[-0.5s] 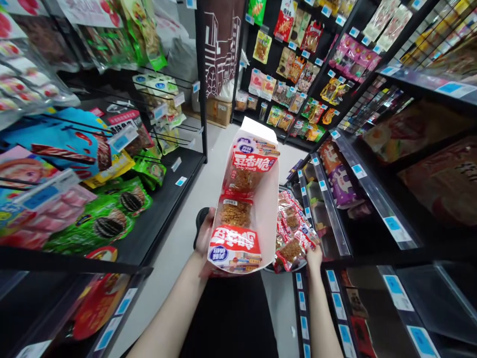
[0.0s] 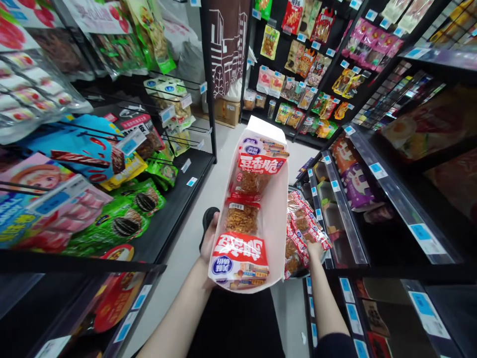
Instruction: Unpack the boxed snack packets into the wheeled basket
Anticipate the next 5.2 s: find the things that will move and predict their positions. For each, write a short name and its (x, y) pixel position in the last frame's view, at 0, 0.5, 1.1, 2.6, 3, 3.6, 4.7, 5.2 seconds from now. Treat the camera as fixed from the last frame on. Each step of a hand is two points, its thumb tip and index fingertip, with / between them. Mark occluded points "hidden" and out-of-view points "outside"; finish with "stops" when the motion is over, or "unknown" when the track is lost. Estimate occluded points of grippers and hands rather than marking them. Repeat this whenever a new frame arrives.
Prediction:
red snack packet: (241, 242) (241, 242) (283, 216) (301, 227) (304, 222) hidden hidden hidden
red snack packet: hidden hidden hidden (240, 231) (240, 231) (267, 235) (304, 224) (299, 214)

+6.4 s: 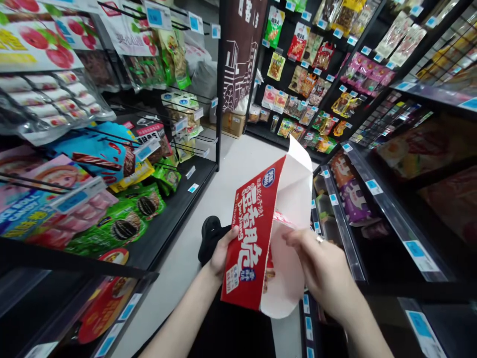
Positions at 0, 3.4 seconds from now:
red snack display box: (268, 231) (267, 219)
left hand: (240, 230)/(264, 230) (231, 221)/(255, 219)
right hand: (292, 251)/(276, 243) (263, 237)/(252, 226)

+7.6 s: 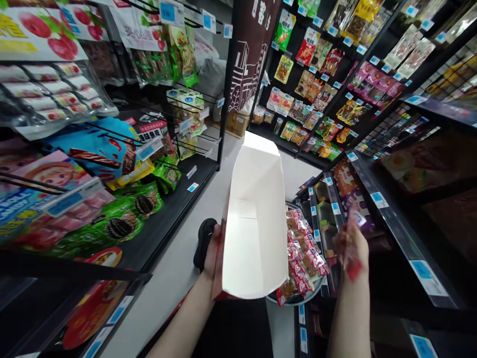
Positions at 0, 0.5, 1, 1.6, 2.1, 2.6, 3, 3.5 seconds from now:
red snack display box: hidden hidden (263, 216) outside outside outside outside outside
red snack packet: (350, 244) (331, 240) (316, 237) hidden hidden hidden hidden hidden

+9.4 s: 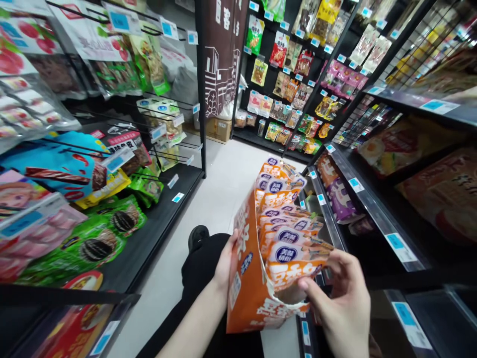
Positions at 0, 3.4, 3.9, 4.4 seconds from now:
orange snack packet: (297, 261) (307, 255) (309, 259) (333, 239)
right hand: (300, 275)/(321, 260) (312, 243)/(314, 246) (310, 240)/(311, 240) (324, 272)/(319, 257)

